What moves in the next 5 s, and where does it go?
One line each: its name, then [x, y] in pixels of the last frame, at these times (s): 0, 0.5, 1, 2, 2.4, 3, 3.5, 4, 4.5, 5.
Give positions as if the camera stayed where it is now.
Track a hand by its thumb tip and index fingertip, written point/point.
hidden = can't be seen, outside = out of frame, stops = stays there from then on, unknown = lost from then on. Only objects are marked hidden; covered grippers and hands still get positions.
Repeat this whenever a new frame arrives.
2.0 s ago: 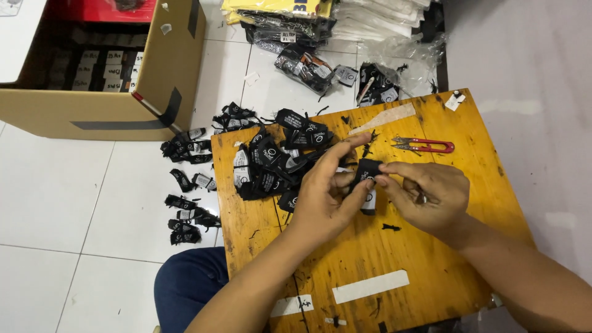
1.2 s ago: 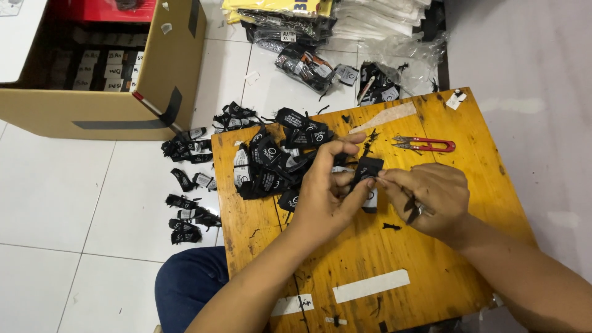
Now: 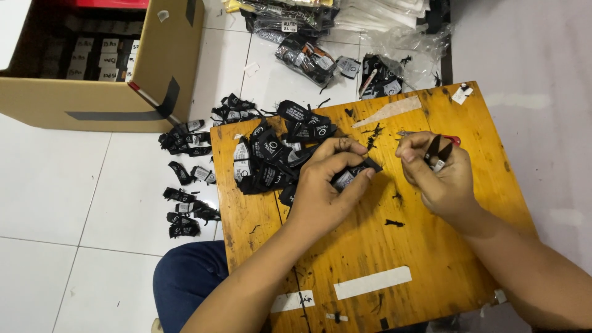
black-bladed thread snips: [436, 160] [429, 163] [447, 153] [381, 176] stops
right hand: [401, 153]/[392, 152] [389, 160]/[385, 156] [419, 141]/[412, 140] [390, 162]/[389, 200] [388, 162]/[387, 202] [388, 162]/[388, 202] [389, 161]/[392, 202] stops

